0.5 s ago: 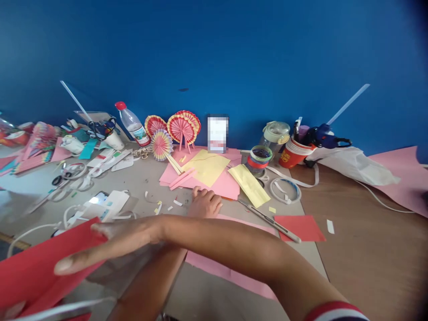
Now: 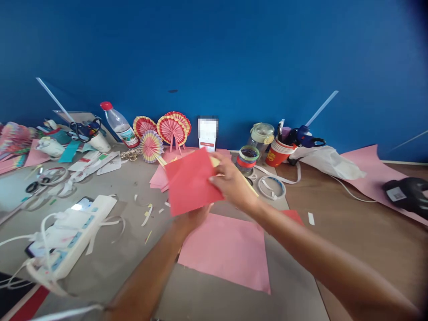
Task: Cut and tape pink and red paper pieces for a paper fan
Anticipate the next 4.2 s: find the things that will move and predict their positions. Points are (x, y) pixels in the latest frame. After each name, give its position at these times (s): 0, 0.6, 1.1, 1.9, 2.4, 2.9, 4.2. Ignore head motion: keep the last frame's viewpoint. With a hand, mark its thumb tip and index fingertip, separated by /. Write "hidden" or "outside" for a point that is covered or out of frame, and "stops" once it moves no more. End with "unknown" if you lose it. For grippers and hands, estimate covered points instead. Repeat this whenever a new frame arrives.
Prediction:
large red paper sheet: (193, 181) (235, 184) (226, 169) (215, 166) stops
pink paper sheet: (226, 250) (226, 250) (226, 250) (226, 250) (226, 250) (237, 255) (230, 253)
right hand: (208, 181)/(204, 159) (251, 183)/(243, 180) (236, 164)/(230, 159) (229, 171)/(226, 162) (245, 228)/(234, 220) (245, 261)/(233, 243) (252, 224)/(243, 214)

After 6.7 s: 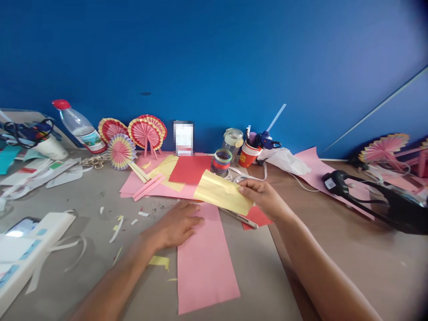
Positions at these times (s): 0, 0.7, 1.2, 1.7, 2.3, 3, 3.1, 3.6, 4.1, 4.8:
pink paper sheet: (205, 255) (218, 255) (225, 244) stops
utility knife: (241, 218) (241, 218) (241, 218) (241, 218) (221, 205) (235, 199) (221, 192) (222, 189) (223, 192) (234, 185)
left hand: (194, 227)/(204, 225) (202, 245)/(201, 229) (214, 247)/(209, 223) (222, 257)/(216, 225) (222, 256)/(217, 226) (221, 254)/(217, 226) stops
right hand: (237, 188)/(235, 192) (233, 191)/(232, 195) (233, 188)/(229, 188) (242, 185)/(237, 181) (226, 208)/(228, 211) (228, 196)/(223, 192) (224, 201)/(216, 198) (226, 201)/(223, 205) (230, 206)/(215, 198) (254, 181)/(250, 173)

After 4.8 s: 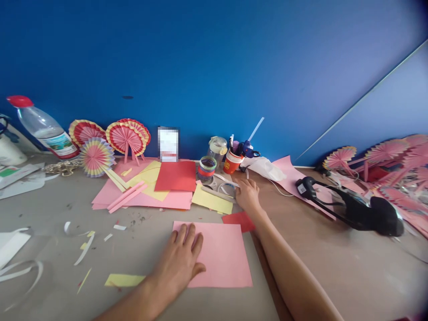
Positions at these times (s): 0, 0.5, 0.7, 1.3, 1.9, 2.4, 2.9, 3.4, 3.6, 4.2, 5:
long white strip: (235, 184) (235, 183) (235, 183) (204, 218) (204, 226) (195, 225) (196, 224) (197, 224) (197, 224) (198, 216) (225, 196)
left hand: (204, 265)/(201, 234) (201, 257)/(199, 236) (196, 237)/(198, 225) (185, 223)/(184, 228) (176, 222)/(180, 226) (180, 222)/(184, 224) (176, 217)/(175, 225) (173, 221)/(173, 228) (172, 222)/(173, 229) (173, 212)/(173, 217) (185, 225)/(189, 224)
right hand: (237, 187)/(233, 180) (242, 184)/(238, 185) (244, 185)/(242, 186) (227, 210)/(218, 210) (228, 225)/(219, 216) (199, 224)/(193, 229) (209, 222)/(205, 229) (209, 223)/(207, 226) (209, 222)/(207, 227) (212, 215)/(204, 216) (232, 192)/(228, 191)

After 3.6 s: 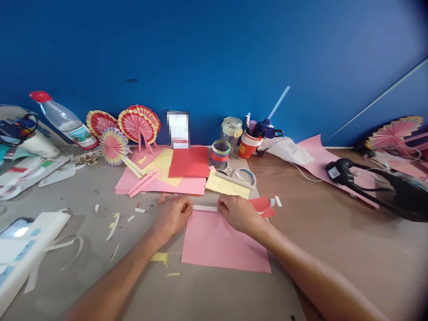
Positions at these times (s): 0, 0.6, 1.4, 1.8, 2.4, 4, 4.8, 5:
long white strip: (211, 209) (212, 201) (240, 181) (229, 190) (229, 190) (229, 190) hidden hidden
white tape roll: (244, 177) (244, 177) (244, 177) (244, 177) (240, 175) (239, 172) (205, 191) (200, 197)
left hand: (186, 206)/(187, 212) (186, 197)/(187, 202) (199, 210)/(203, 209) (205, 220)/(207, 219) (205, 220)/(206, 220) (204, 222)/(205, 221) (204, 220)/(207, 217) (192, 202)/(191, 186)
right hand: (224, 207)/(221, 212) (226, 200)/(219, 201) (248, 177)/(243, 176) (242, 182)/(238, 181) (236, 181)/(232, 180) (248, 169)/(247, 176) (225, 196)/(223, 196) (211, 207)/(208, 207)

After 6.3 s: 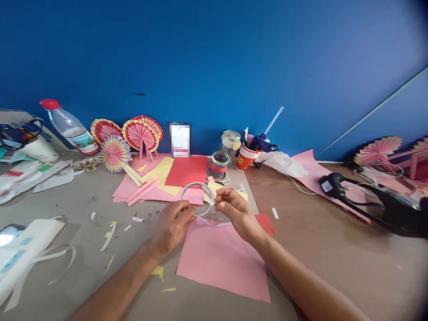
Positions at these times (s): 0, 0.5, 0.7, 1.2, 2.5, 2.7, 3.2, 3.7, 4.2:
white tape roll: (197, 199) (210, 207) (201, 207) (192, 214) (180, 227) (181, 225) (187, 224) (182, 220) (188, 227)
small piece of white tape: hidden hidden hidden hidden hidden hidden hidden (236, 185) (234, 171)
left hand: (191, 214)/(196, 214) (201, 225)/(204, 208) (203, 223)/(203, 214) (195, 217)/(199, 222) (198, 215)/(197, 218) (201, 216)/(198, 217) (201, 213)/(208, 217) (200, 221)/(203, 216) (201, 230)/(210, 225)
right hand: (219, 202)/(217, 195) (216, 202)/(223, 209) (211, 208)/(217, 214) (208, 221)/(205, 225) (209, 213)/(205, 214) (203, 223)/(204, 223) (206, 220)/(212, 225) (238, 183)/(240, 186) (234, 172)/(236, 174)

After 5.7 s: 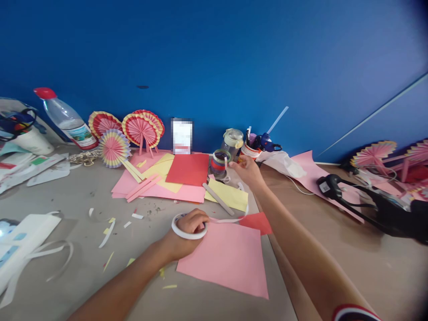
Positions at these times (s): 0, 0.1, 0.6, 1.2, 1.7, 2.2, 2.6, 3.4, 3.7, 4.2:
white tape roll: (189, 226) (188, 224) (201, 201) (208, 202) (203, 202) (201, 198) (205, 203) (206, 212) (215, 199) (220, 196)
left hand: (202, 228)/(212, 224) (203, 226)/(209, 220) (202, 219)/(205, 224) (193, 208)/(201, 208) (193, 203)/(196, 207) (188, 198)/(193, 205) (193, 201)/(198, 207) (193, 207)/(196, 202) (191, 206)/(187, 185) (204, 226)/(207, 199)

